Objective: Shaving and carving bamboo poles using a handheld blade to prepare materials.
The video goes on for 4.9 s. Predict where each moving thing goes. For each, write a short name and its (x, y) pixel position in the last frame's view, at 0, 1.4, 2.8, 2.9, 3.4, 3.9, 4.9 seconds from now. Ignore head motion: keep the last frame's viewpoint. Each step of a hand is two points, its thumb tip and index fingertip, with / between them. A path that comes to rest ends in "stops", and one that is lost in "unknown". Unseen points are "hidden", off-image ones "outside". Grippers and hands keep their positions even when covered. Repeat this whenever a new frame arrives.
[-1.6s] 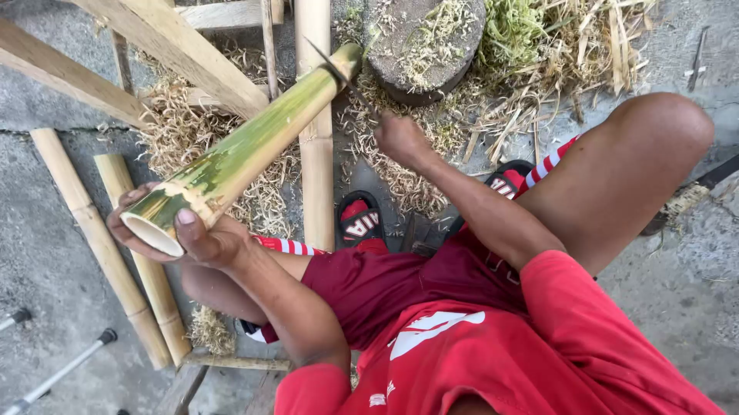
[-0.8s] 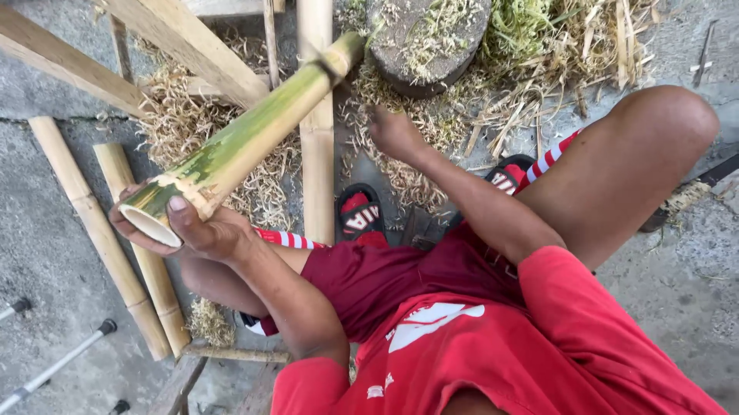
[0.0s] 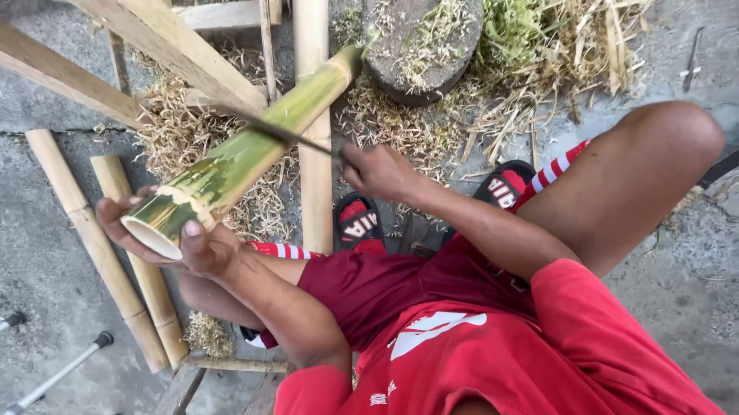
green and yellow bamboo tube: (245, 152) (264, 155) (261, 155) (261, 152) (260, 154) (267, 158) (262, 162)
knife with wooden handle: (298, 141) (302, 154) (349, 101) (331, 119) (343, 115) (306, 165) (339, 127)
left hand: (186, 223)/(96, 205) (229, 233)/(160, 211) (223, 238)/(157, 210) (220, 234)/(156, 206) (221, 231)/(155, 201) (236, 237)/(173, 208) (230, 244)/(170, 213)
right hand: (354, 160)/(357, 162) (346, 183)/(340, 173) (385, 137)/(381, 138) (367, 149)/(366, 148) (376, 148)/(378, 140) (352, 178)/(349, 168) (371, 155)/(376, 157)

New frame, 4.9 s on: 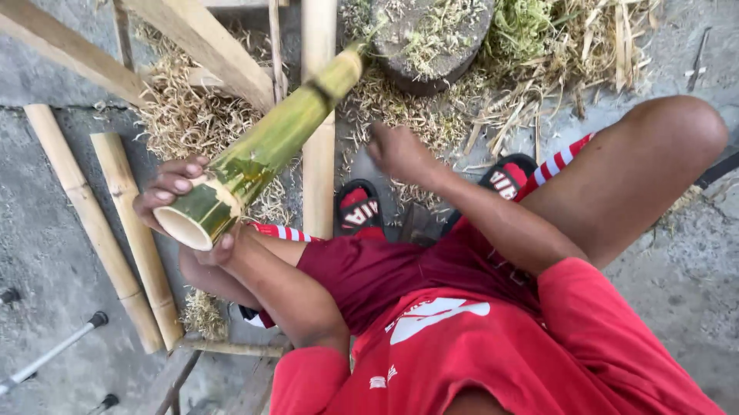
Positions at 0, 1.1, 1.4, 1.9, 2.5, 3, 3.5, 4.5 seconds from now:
green and yellow bamboo tube: (263, 145) (264, 144) (265, 144) (261, 147) (264, 145) (263, 149) (263, 145) (294, 15)
knife with wooden handle: (341, 111) (316, 118) (333, 108) (376, 76) (332, 110) (302, 159) (294, 140) (437, 23)
left hand: (230, 231)/(167, 197) (233, 234)/(173, 197) (234, 235)/(175, 199) (237, 241)/(175, 200) (240, 239)/(182, 197) (234, 235)/(168, 199) (235, 229)/(166, 194) (355, 69)/(287, 32)
right hand: (374, 141)/(378, 143) (372, 142)/(371, 138) (373, 138)/(381, 132) (402, 111)/(408, 110) (373, 146)/(378, 147) (358, 173)/(358, 171) (356, 174)/(357, 166) (397, 126)/(428, 94)

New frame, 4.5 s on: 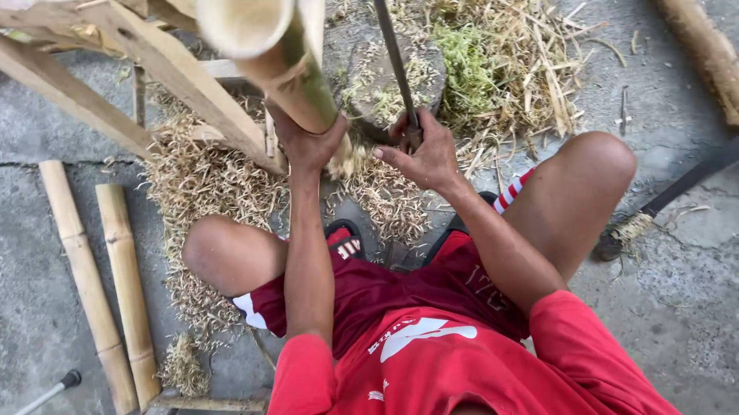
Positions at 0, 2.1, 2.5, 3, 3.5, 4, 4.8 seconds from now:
green and yellow bamboo tube: (289, 75) (409, 92) (406, 77) (408, 74) (269, 130) (192, 163) (222, 125)
knife with wooden handle: (400, 71) (476, 118) (482, 117) (491, 114) (427, 101) (390, 122) (387, 104)
left hand: (339, 113)/(283, 88) outside (539, 287)/(559, 261) (249, 109)/(227, 103) (229, 141)/(232, 120) (125, 175)/(102, 183) (162, 130)/(111, 134)
right hand: (376, 153)/(400, 127) (514, 69)/(480, 80) (524, 74)/(486, 81) (533, 68)/(500, 73) (432, 94)/(418, 103) (400, 158)/(396, 151) (407, 153)/(410, 125)

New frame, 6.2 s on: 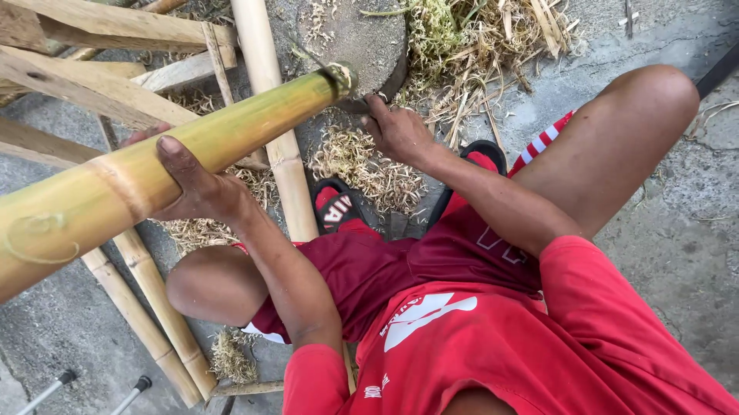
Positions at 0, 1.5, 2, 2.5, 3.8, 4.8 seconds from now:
green and yellow bamboo tube: (156, 171) (168, 161) (173, 163) (171, 158) (179, 166) (170, 176)
knife with wooden handle: (346, 89) (353, 82) (339, 100) (370, 79) (360, 92) (355, 89)
left hand: (164, 140)/(109, 151) (148, 160)/(77, 163) (170, 157)/(112, 151) (176, 151)/(107, 145) (164, 158)/(119, 160) (166, 161)/(106, 183)
right hand: (365, 121)/(365, 100) (382, 126)/(385, 121) (372, 138)/(375, 124) (397, 127)/(401, 118) (375, 127)/(382, 121) (375, 134)/(378, 132)

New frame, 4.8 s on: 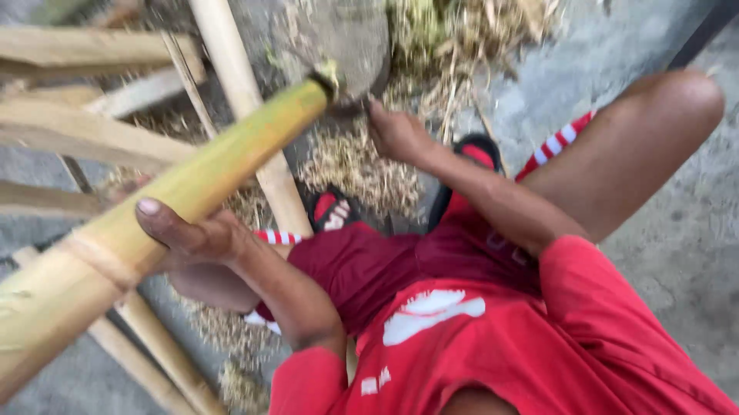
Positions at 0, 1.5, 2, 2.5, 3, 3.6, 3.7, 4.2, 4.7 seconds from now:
knife with wooden handle: (341, 92) (344, 90) (320, 120) (303, 136) (350, 89) (301, 138) (322, 122) (363, 78) (340, 88)
left hand: (146, 203)/(83, 232) (165, 209)/(95, 208) (172, 209)/(90, 218) (178, 215)/(88, 222) (178, 212)/(91, 220) (181, 207)/(86, 218) (179, 207)/(89, 219) (176, 206)/(85, 214) (158, 199)/(88, 218)
right hand: (366, 138)/(369, 135) (379, 126)/(383, 121) (362, 153)/(369, 145) (358, 154)/(361, 142) (380, 130)/(384, 120) (356, 156)/(355, 144) (371, 140)/(369, 127) (395, 115)/(401, 110) (377, 129)/(381, 117)

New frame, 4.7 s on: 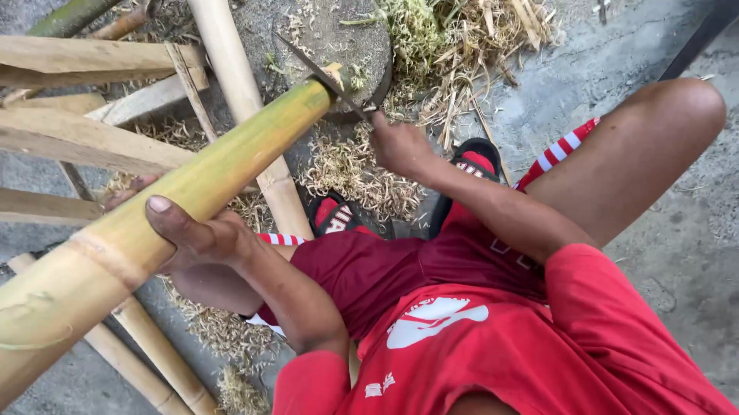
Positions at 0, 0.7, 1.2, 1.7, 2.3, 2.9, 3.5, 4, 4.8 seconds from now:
knife with wooden handle: (337, 90) (342, 88) (303, 125) (344, 82) (349, 79) (325, 110) (330, 105) (319, 121) (327, 112)
left hand: (156, 199)/(85, 218) (162, 193)/(101, 205) (165, 184)/(107, 189) (166, 183)/(111, 190) (164, 186)/(113, 196) (158, 189)/(111, 196) (160, 188)/(107, 203) (146, 199)/(102, 218) (175, 222)/(94, 221)
right hand: (375, 131)/(379, 118) (381, 133)/(383, 127) (364, 145)/(364, 134) (379, 128)/(385, 129) (388, 127)/(391, 124) (375, 135)/(383, 128) (373, 136)/(378, 130) (368, 139)/(373, 132) (363, 133)/(370, 130)

